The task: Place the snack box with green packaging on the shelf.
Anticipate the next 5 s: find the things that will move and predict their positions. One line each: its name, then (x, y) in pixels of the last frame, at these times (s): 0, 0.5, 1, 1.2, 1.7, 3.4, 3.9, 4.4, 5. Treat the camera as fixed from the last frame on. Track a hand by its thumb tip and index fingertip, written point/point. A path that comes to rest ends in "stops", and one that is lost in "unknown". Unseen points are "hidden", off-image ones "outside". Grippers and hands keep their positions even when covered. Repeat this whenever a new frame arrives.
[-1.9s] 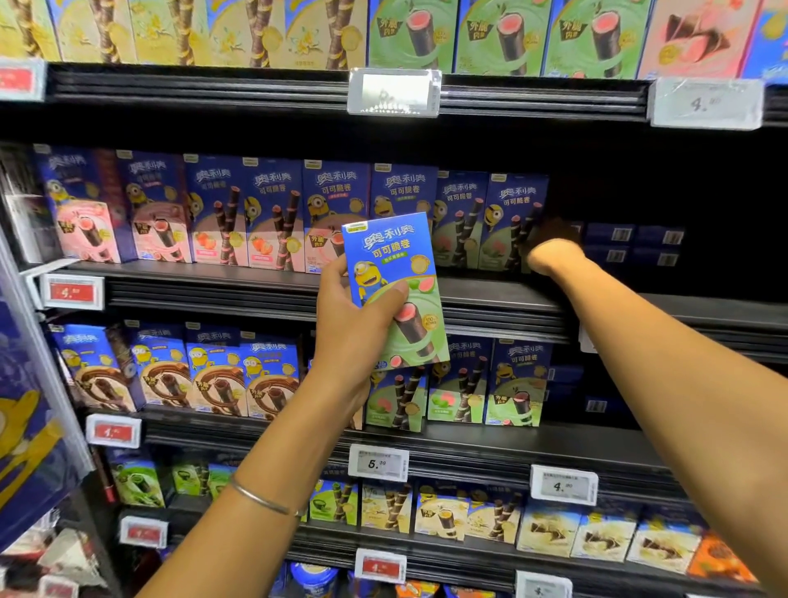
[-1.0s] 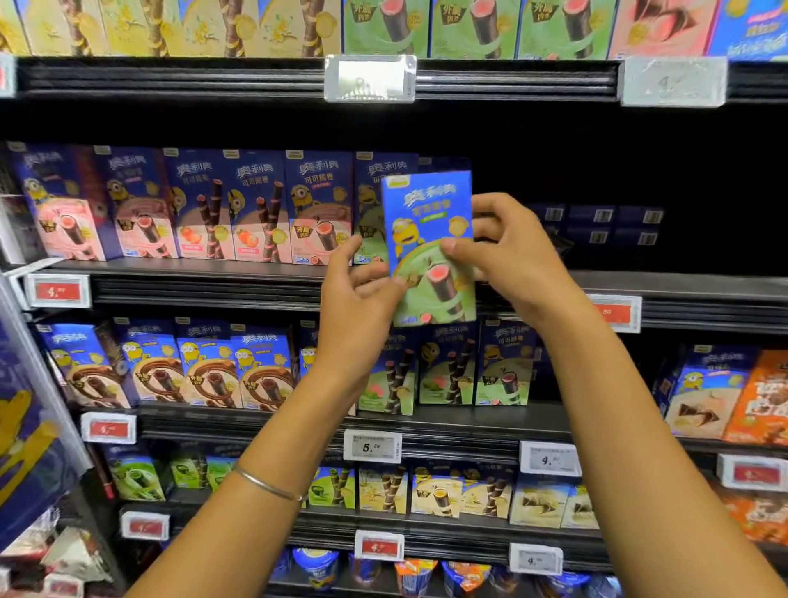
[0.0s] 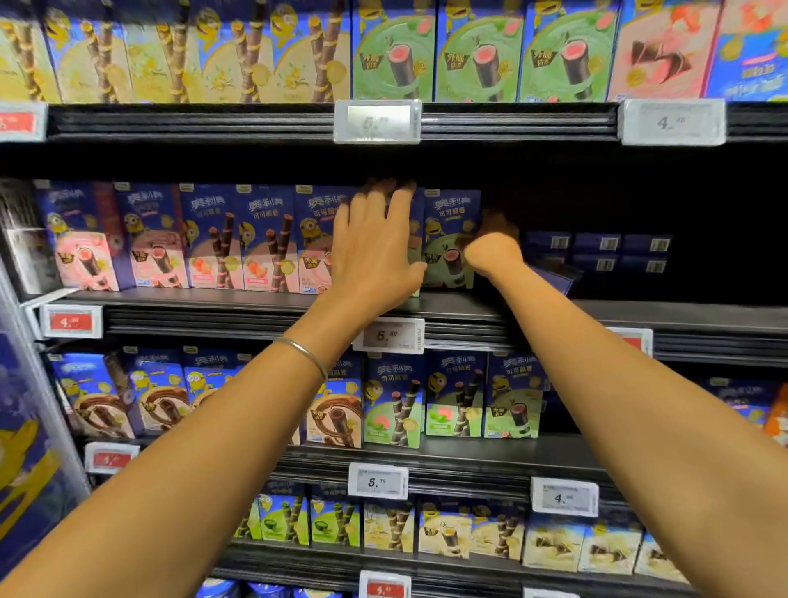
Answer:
green and blue box with striped sticks: (552, 279) (524, 268) (532, 274) (533, 239) (500, 236) hidden hidden hidden hidden
left hand: (421, 266)/(401, 191) (471, 247)/(472, 166) (478, 223)/(469, 181) (465, 229)/(467, 181) (459, 213)/(457, 191) outside outside outside outside
right hand: (463, 247)/(481, 223) (521, 256)/(528, 255) (514, 274)/(527, 271) (498, 249)/(525, 246) (486, 249)/(507, 246) outside outside outside outside

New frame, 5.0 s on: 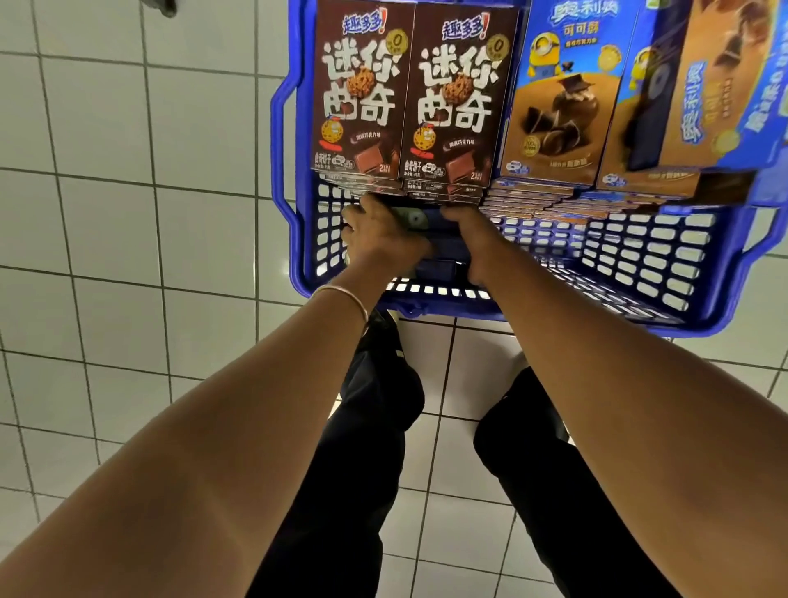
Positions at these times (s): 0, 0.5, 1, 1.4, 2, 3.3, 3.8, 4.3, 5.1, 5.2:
green and blue wafer roll box: hidden (420, 280) (420, 280) (420, 280) (420, 280) (420, 280) (420, 280) (420, 280) (483, 243) (482, 240)
green and blue wafer roll box: (419, 218) (428, 219) (433, 216) (454, 220) (566, 231) (434, 188) (448, 164) (464, 136) (520, 77) (508, 71)
left hand: (432, 253)/(375, 208) (427, 223)/(416, 200) (426, 218)/(422, 199) (470, 254)/(452, 208) (511, 285)/(506, 173) (408, 245)/(369, 210) (361, 140)/(305, 96) (374, 168)/(353, 134) (441, 177)/(388, 134) (431, 174)/(392, 136)
right hand: (434, 212)/(441, 218) (439, 204)/(446, 215) (459, 202)/(458, 215) (495, 209)/(488, 215) (617, 238)/(613, 243) (458, 248)/(458, 225) unknown

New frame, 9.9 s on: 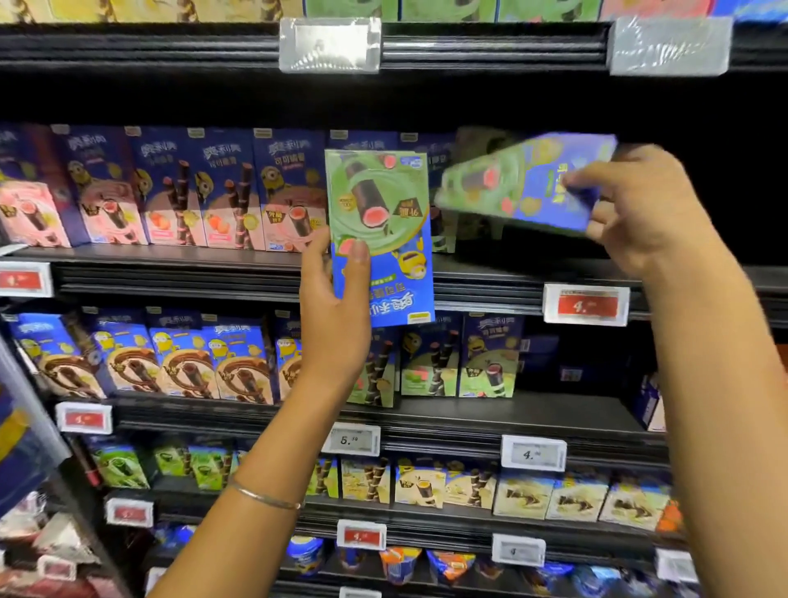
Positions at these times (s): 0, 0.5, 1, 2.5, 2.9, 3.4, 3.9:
green and blue wafer roll box: (527, 181) (501, 198) (509, 194) (501, 181) stops
green and blue wafer roll box: (380, 238) (384, 251) (367, 258) (389, 282) (443, 239) (440, 207) (441, 198)
green and blue wafer roll box: hidden hidden hidden (321, 285) (344, 243) (333, 210) (363, 199)
left hand: (359, 239)/(339, 230) (361, 256)/(345, 238) (339, 260)/(337, 245) (396, 318)/(380, 286) (326, 232)/(333, 236) (308, 211)/(316, 206) (339, 182)/(337, 181)
right hand: (562, 184)/(571, 163) (518, 175)/(532, 146) (517, 213)/(521, 200) (418, 318)/(397, 300) (440, 288)/(448, 266) (438, 225)/(467, 204) (432, 220)/(469, 204)

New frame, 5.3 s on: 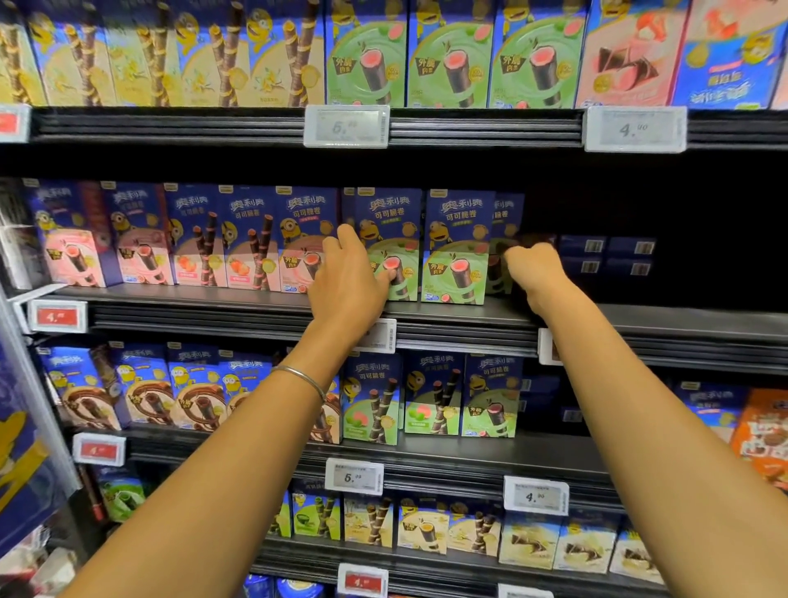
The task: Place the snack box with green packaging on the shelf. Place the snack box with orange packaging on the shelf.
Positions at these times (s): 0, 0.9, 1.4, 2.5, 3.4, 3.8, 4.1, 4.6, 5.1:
left hand: (392, 266)/(349, 238) (379, 267)/(350, 239) (374, 268)/(351, 236) (329, 525)/(341, 499) outside outside outside outside outside
right hand: (511, 256)/(514, 252) (514, 256)/(517, 246) (512, 248)/(527, 244) (540, 469)/(503, 470) outside outside outside outside outside

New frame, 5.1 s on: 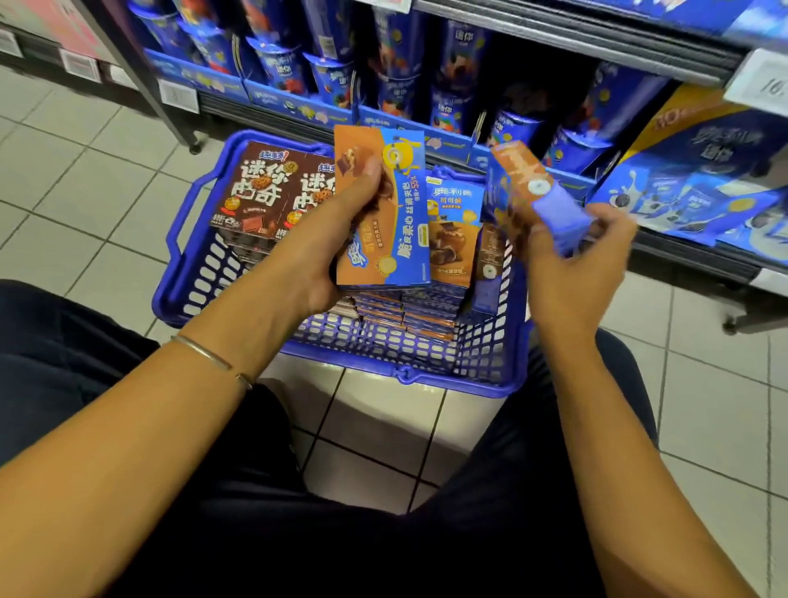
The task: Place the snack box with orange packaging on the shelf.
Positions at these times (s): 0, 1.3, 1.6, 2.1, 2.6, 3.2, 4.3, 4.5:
orange and blue snack box: (382, 206) (321, 148) (327, 155) (401, 216) (389, 250) (344, 262) (335, 227) (316, 215)
orange and blue snack box: (537, 200) (423, 188) (412, 150) (443, 120) (389, 152) (341, 180) (326, 131) (290, 117)
orange and blue snack box: (453, 232) (453, 232) (453, 232) (453, 232) (453, 232) (458, 228) (336, 245) (316, 237)
left hand: (377, 167)/(408, 192) (342, 180)/(331, 183) (325, 175)/(334, 176) (390, 181)/(401, 204) (381, 144)/(411, 160) (340, 179)/(357, 179) (305, 131)/(340, 135) (277, 120)/(309, 119)
right hand: (545, 223)/(584, 211) (488, 188)/(468, 187) (441, 203)/(417, 204) (483, 179)/(473, 180) (412, 216)/(429, 222) (458, 244)/(470, 243) (442, 167)/(414, 193) (405, 220)/(430, 256)

